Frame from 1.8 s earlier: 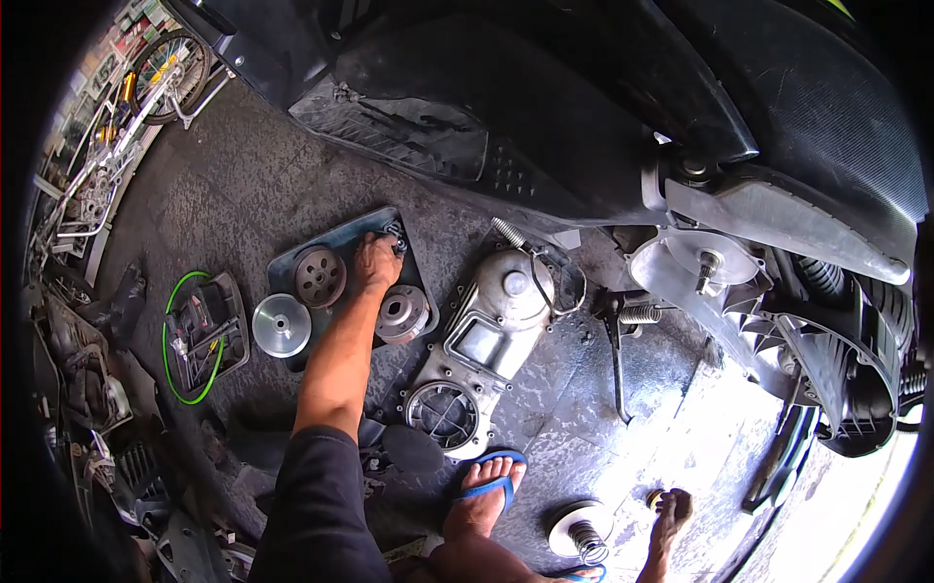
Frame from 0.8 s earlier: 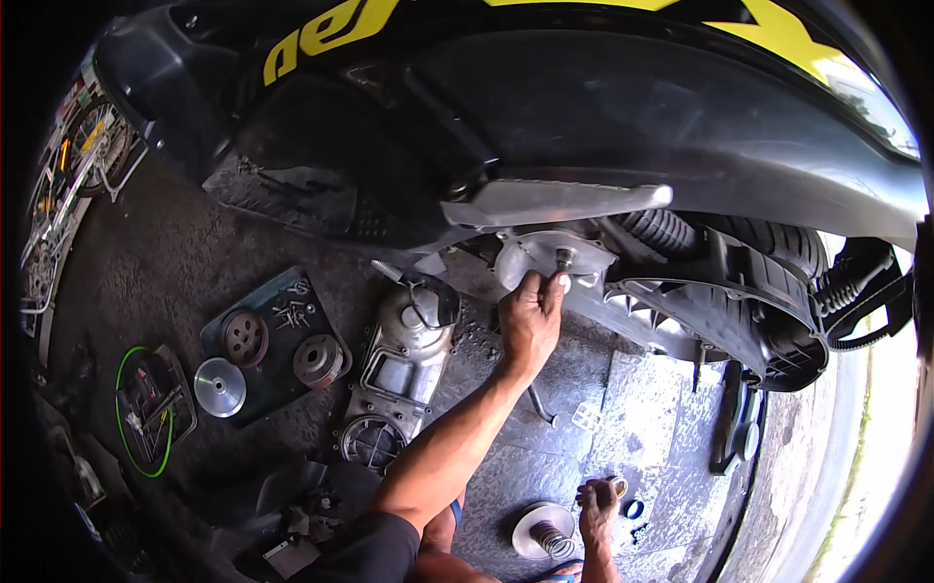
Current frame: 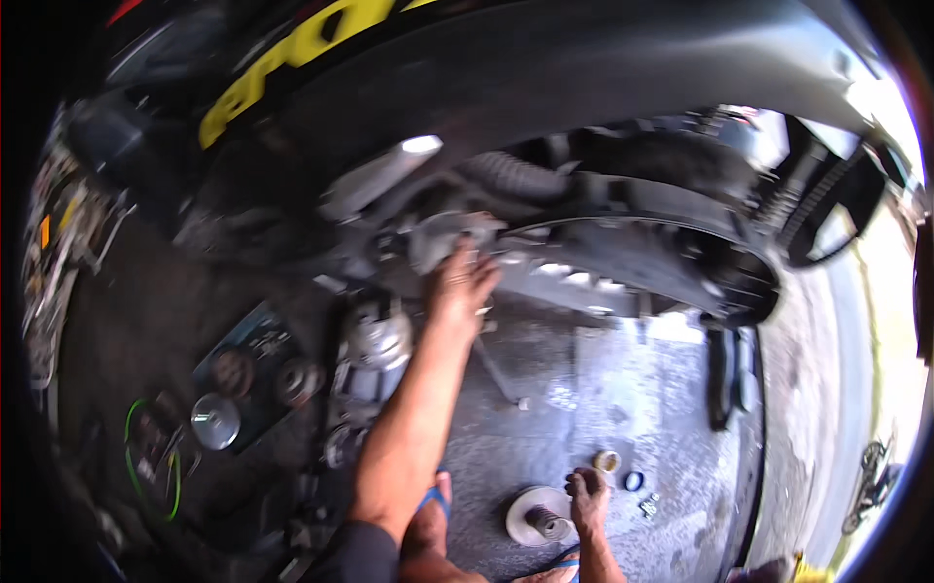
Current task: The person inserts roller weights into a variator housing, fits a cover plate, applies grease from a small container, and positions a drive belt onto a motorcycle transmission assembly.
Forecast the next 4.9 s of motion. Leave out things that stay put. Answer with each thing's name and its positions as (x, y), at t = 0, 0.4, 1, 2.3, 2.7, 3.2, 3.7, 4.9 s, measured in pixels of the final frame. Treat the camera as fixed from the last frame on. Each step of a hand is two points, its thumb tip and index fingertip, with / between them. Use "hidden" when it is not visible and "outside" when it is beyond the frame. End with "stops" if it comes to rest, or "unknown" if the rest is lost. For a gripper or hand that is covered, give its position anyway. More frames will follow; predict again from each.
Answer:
black toothed drive belt: (832, 211) (832, 211) (863, 271) (546, 484) (521, 503) (548, 522) (527, 463) (479, 463)
left hand: (461, 244)/(465, 247) (448, 326)/(466, 338) (461, 354)/(474, 370) (545, 526)/(567, 525) (517, 532)/(536, 538) (508, 523)/(558, 488) (533, 487)/(528, 480) (461, 419)/(495, 436)
right hand: (577, 473)/(575, 470) (776, 303)/(787, 308) (893, 280)/(900, 294) (597, 482)/(588, 483) (542, 503)/(551, 491) (564, 486)/(538, 500) (567, 491)/(570, 492) (568, 487)/(568, 489)

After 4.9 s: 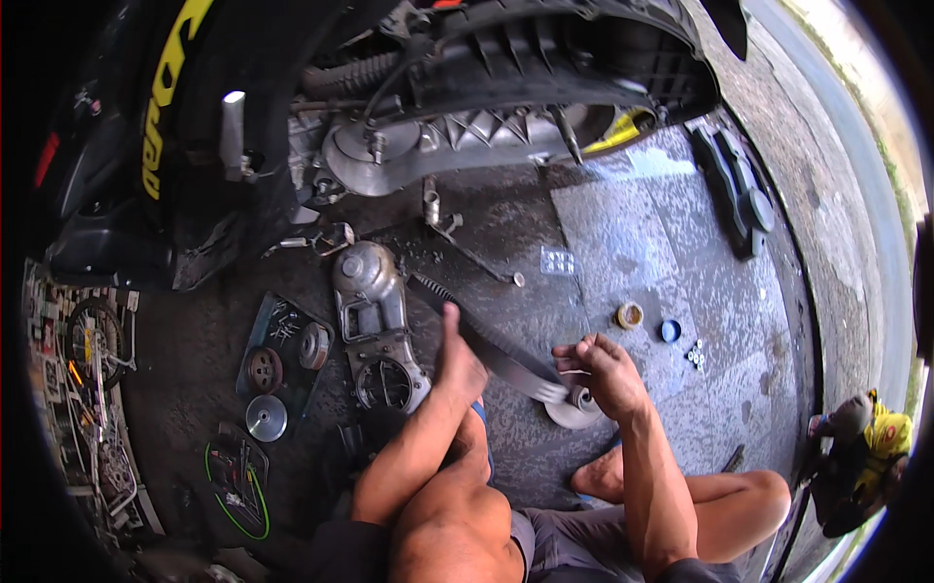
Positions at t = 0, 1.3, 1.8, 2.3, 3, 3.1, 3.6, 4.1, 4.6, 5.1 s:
black toothed drive belt: (490, 350) (404, 146) (417, 158) (384, 183) (387, 142) stops
silver finned pulley face: (266, 417) (266, 417) (266, 417) (266, 417) (287, 400) (342, 374) (398, 224) (400, 167) (400, 157) (401, 157)
left hand: (450, 306)/(497, 317) (390, 257)/(426, 258) (407, 272)/(435, 274) (300, 395)/(305, 403) (258, 418)/(273, 401) (301, 390)/(321, 369) (351, 231)/(383, 211) (352, 173)/(376, 187) (364, 172)/(386, 182) (367, 177)/(385, 185)
right hand: (580, 347)/(582, 350) (477, 116)/(486, 130) (503, 91)/(492, 93) (537, 145)/(532, 143) (490, 317)/(495, 318) (455, 303)/(463, 306) (419, 226)/(449, 186) (424, 149)/(459, 139) (432, 132)/(456, 132) (445, 142)/(452, 152)

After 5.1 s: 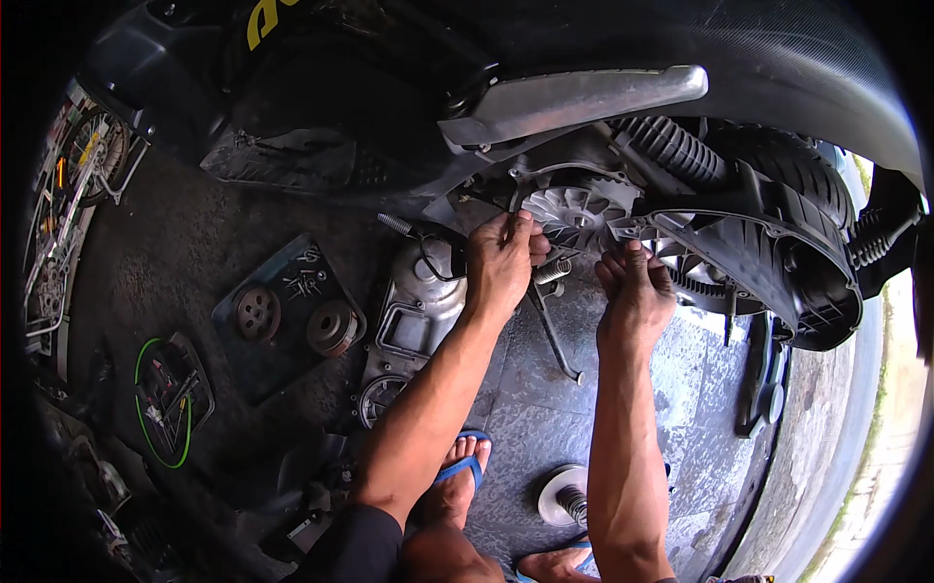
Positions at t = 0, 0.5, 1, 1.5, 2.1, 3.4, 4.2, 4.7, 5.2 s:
left hand: (529, 211)/(539, 230) (528, 220)/(543, 235) (533, 229)/(550, 242) (516, 234)/(519, 240) (528, 213)/(533, 224) (528, 205)/(534, 219) (533, 206)/(539, 220) (536, 203)/(541, 214) (544, 238)/(545, 243)
right hand: (640, 243)/(635, 255) (640, 234)/(637, 242) (633, 229)/(633, 230) (633, 251)/(628, 257) (636, 243)/(621, 252) (637, 243)/(618, 253) (632, 240)/(619, 251) (632, 236)/(620, 248) (643, 250)/(625, 261)

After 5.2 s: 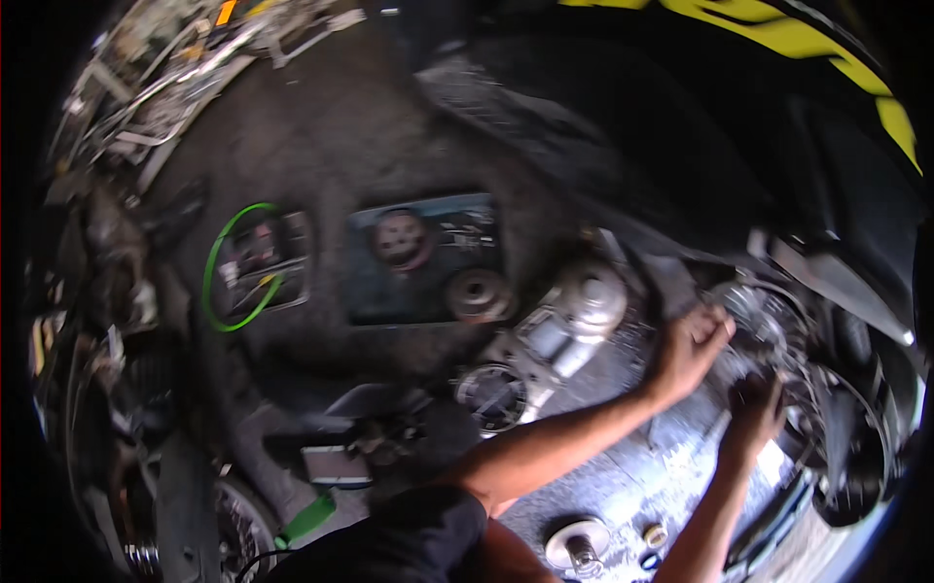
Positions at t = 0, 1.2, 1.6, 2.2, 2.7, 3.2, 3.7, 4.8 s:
small steel nut with washer: hidden hidden hidden (445, 226) (453, 215) (713, 375) (747, 336) (742, 340)
left hand: (723, 327)/(718, 329) (464, 257)/(469, 248) (486, 247)/(485, 233) (439, 219)/(440, 220) (464, 214)/(454, 224) (726, 349)/(714, 373) (751, 320)/(745, 344) (745, 316)/(750, 335)
right hand: (777, 373)/(758, 374) (695, 535)/(693, 530) (699, 547)/(699, 542) (686, 552)/(691, 544) (670, 538)/(676, 534) (717, 389)/(730, 376) (756, 349)/(750, 352) (736, 351)/(740, 355)

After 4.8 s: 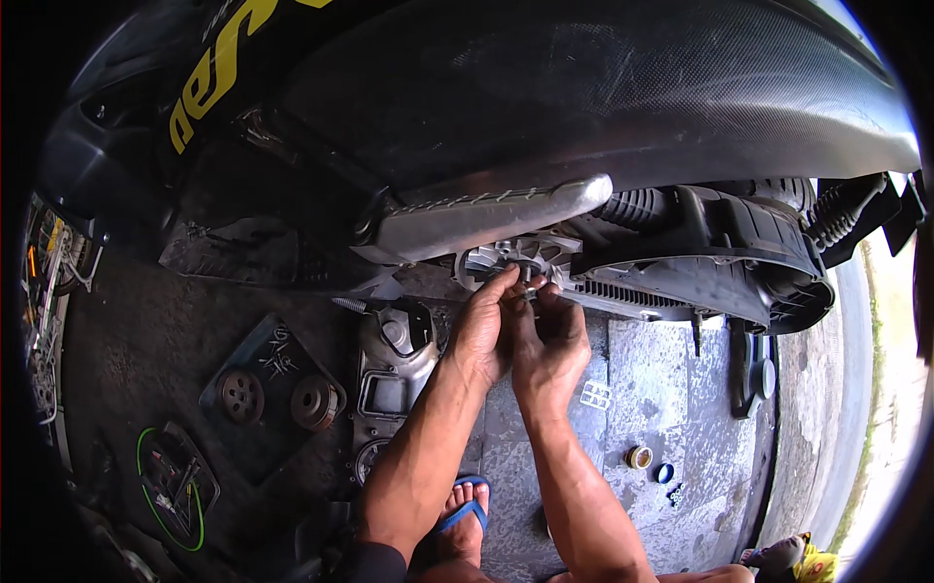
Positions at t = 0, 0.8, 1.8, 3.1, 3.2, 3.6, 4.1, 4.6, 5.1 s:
left hand: (514, 266)/(535, 277) (511, 266)/(536, 279) (509, 267)/(526, 288) (509, 265)/(530, 284) (508, 264)/(524, 282) (509, 260)/(511, 295) (510, 258)/(512, 289) (502, 266)/(507, 290) (496, 265)/(516, 288)
right hand: (526, 304)/(539, 301) (546, 280)/(513, 291) (540, 282)/(515, 291) (539, 276)/(517, 292) (537, 278)/(515, 289) (549, 281)/(516, 294) (542, 273)/(514, 285) stops

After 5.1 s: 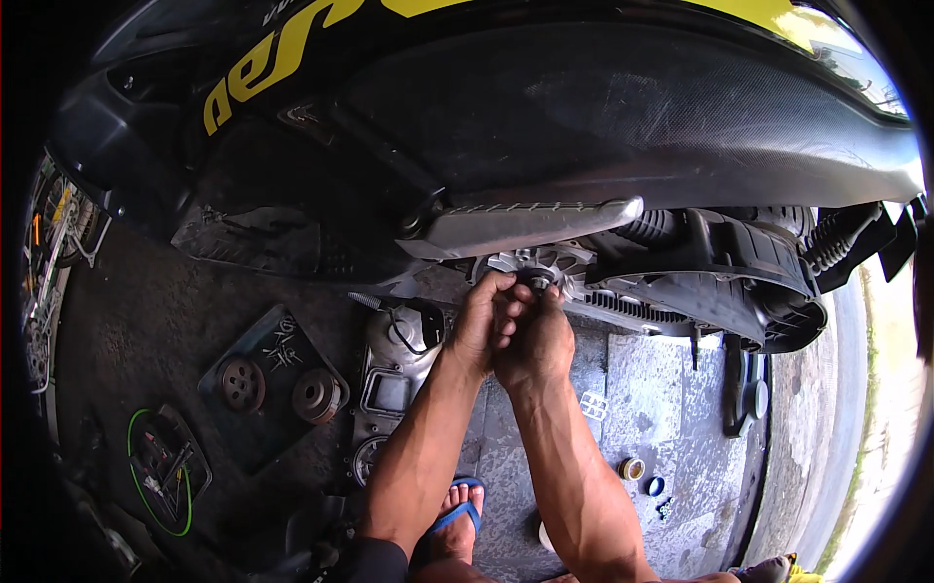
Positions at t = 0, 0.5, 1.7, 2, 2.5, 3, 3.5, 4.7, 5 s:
small steel nut with washer: (537, 281) (538, 281) (547, 279) (544, 281) (546, 280) (548, 280) (544, 280) (577, 264) hidden
left hand: (510, 273)/(527, 296) (505, 277)/(520, 296) (508, 274)/(529, 292) (509, 274)/(529, 291) (508, 276)/(520, 295) (507, 276)/(521, 296) (507, 273)/(526, 290) (472, 453)/(477, 450) (402, 487)/(408, 485)
right hand: (555, 287)/(525, 295) (554, 287)/(528, 289) (560, 281)/(528, 289) (564, 286)/(531, 291) (564, 290)/(529, 291) (558, 286)/(530, 291) (556, 282)/(532, 285) (687, 375)/(694, 347) (647, 412)/(649, 381)

